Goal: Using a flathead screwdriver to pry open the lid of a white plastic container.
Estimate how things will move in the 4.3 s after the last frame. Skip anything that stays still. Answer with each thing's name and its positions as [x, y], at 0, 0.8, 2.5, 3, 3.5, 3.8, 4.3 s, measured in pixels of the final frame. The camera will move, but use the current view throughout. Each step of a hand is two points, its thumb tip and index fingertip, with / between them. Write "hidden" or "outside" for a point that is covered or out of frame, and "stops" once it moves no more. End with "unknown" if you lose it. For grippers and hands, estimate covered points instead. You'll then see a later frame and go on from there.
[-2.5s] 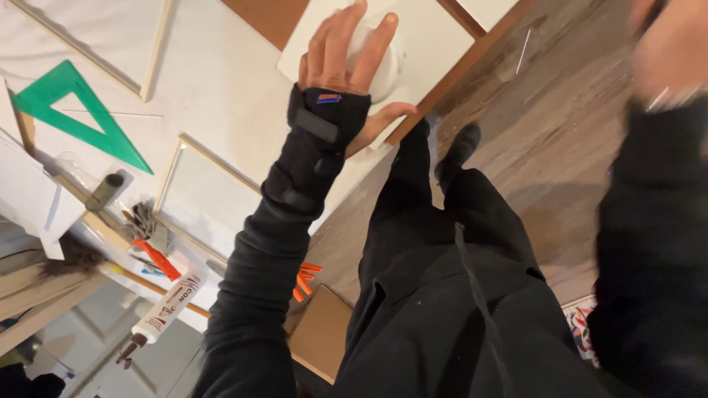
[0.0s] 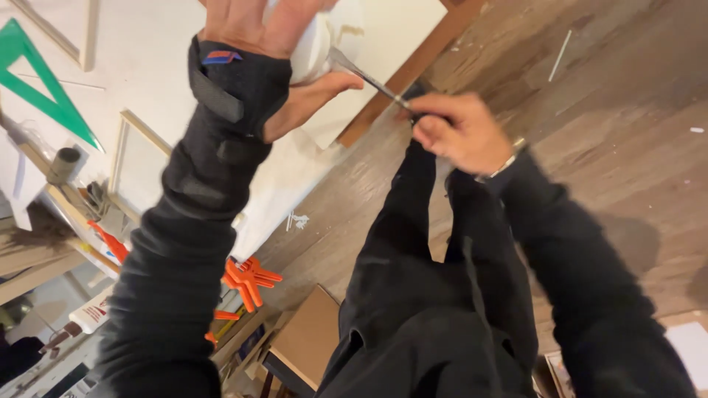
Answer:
flathead screwdriver with black and yellow handle: [400, 102] [436, 67] [416, 90] [435, 72] [414, 115] [432, 98] [424, 96]
round white plastic container with lid: [310, 44] hidden hidden [333, 61] [342, 75] [310, 61] [341, 72]
right hand: [419, 118]/[401, 115] [454, 69]/[475, 60] [421, 94]/[433, 107] [441, 87]/[478, 81] [415, 124]/[427, 140] [431, 105]/[470, 109] [427, 103]/[460, 103]

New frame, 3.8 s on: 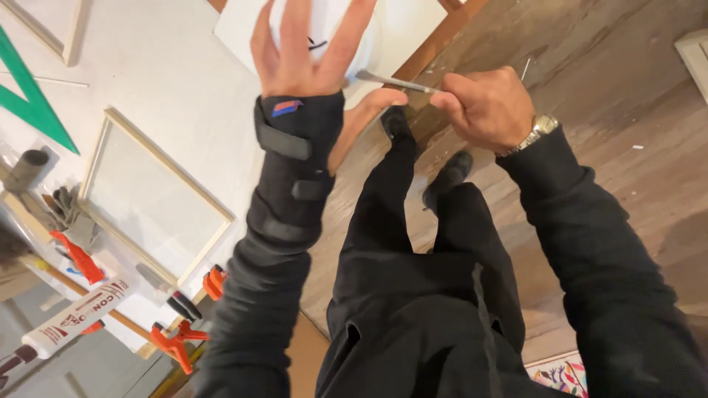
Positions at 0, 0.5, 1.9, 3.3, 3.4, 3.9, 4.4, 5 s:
flathead screwdriver with black and yellow handle: [431, 91] [423, 90] [403, 104] [419, 79] [426, 79] [431, 49] [426, 38] [420, 36]
round white plastic container with lid: [326, 39] [354, 53] [338, 38] outside outside outside outside outside
left hand: [408, 93]/outside [379, 100]/outside [386, 92]/[362, 15] [350, 43]/outside [335, 58]/outside [337, 16]/outside [360, 40]/outside [349, 35]/outside
right hand: [432, 95]/[466, 101] [427, 95]/[456, 97] [408, 115]/[419, 136] [429, 104]/[432, 111] [434, 97]/[447, 120] [438, 49]/[460, 59] [425, 41]/[463, 43] [413, 40]/[453, 34]

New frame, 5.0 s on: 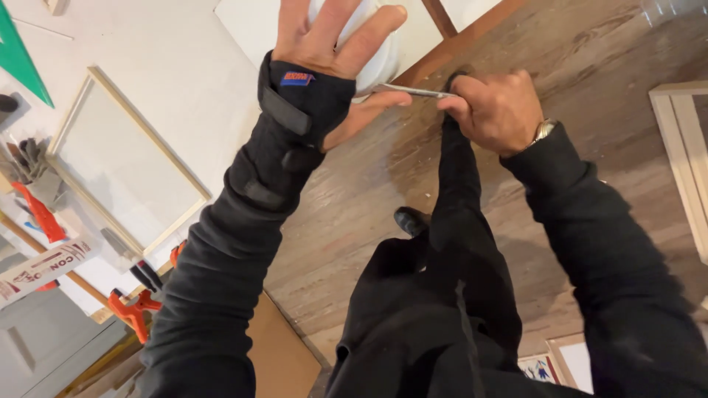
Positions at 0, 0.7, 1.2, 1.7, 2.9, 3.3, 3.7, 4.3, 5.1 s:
flathead screwdriver with black and yellow handle: [440, 95] [459, 78] [393, 132] [440, 97] [431, 106] [413, 128] outside outside hidden
round white plastic container with lid: [360, 46] [356, 51] [357, 58] [341, 61] [336, 71] [341, 79] [339, 78] [308, 111] [327, 88]
left hand: [388, 100]/[386, 7] [387, 98]/[385, 37] [400, 117]/[385, 30] [386, 98]/[361, 31] [396, 110]/[367, 40] [403, 113]/[363, 38] [404, 114]/[353, 28] [377, 154]/[350, 69] [345, 131]/[352, 46]
right hand: [435, 99]/[468, 97] [448, 93]/[485, 87] [397, 143]/[396, 177] [439, 100]/[477, 102] [428, 109]/[450, 116] [427, 131]/[443, 162] outside outside [333, 133]/[316, 61]

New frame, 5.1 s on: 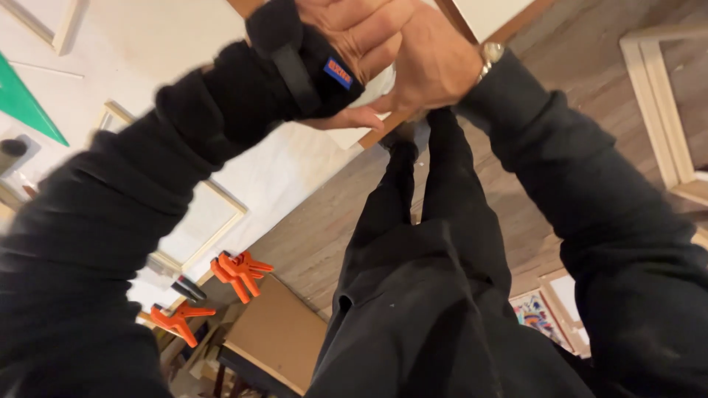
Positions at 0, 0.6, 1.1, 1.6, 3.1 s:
round white plastic container with lid: [374, 80] [357, 68] [345, 52] [313, 44] outside
left hand: [383, 121]/[385, 29] [373, 100]/[367, 18] [344, 104]/[332, 44] [295, 133]/[274, 86] [498, 237]/[498, 224]
right hand: [364, 124]/[341, 48] [358, 106]/[350, 12] unknown

